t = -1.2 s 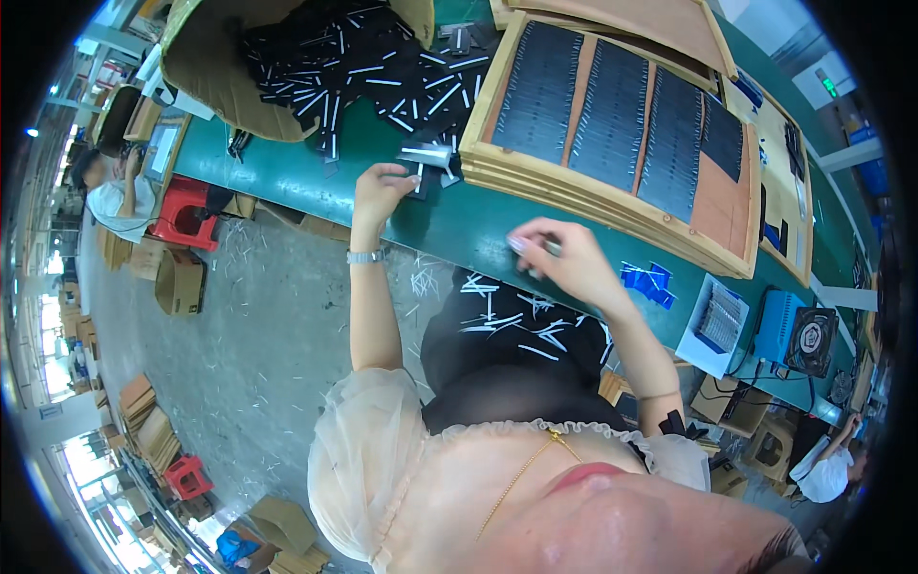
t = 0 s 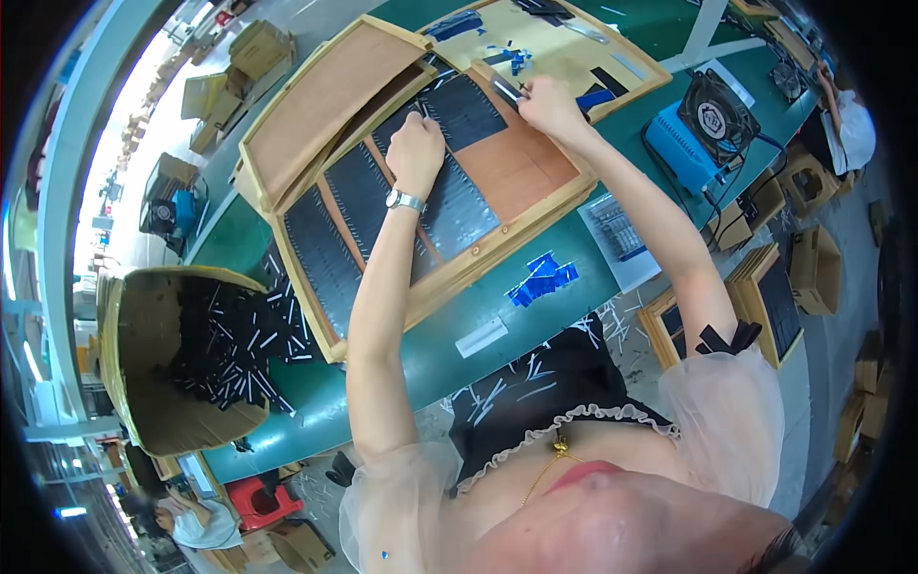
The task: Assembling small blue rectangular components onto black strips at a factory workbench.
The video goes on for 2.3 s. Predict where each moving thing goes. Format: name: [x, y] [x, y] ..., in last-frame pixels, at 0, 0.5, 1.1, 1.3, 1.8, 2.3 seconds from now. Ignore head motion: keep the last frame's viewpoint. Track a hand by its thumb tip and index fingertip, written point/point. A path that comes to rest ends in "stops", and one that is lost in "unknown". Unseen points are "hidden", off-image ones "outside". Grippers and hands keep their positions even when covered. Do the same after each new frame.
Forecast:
small bunch of black strips with white backing: [506, 92] [492, 90] [484, 83] [486, 82] [489, 81] [500, 82]
right hand: [523, 99]/[526, 100] [503, 101]/[509, 106] [498, 93]/[503, 93] [498, 92]/[505, 91] [502, 92]/[507, 89] [514, 90]/[519, 96]

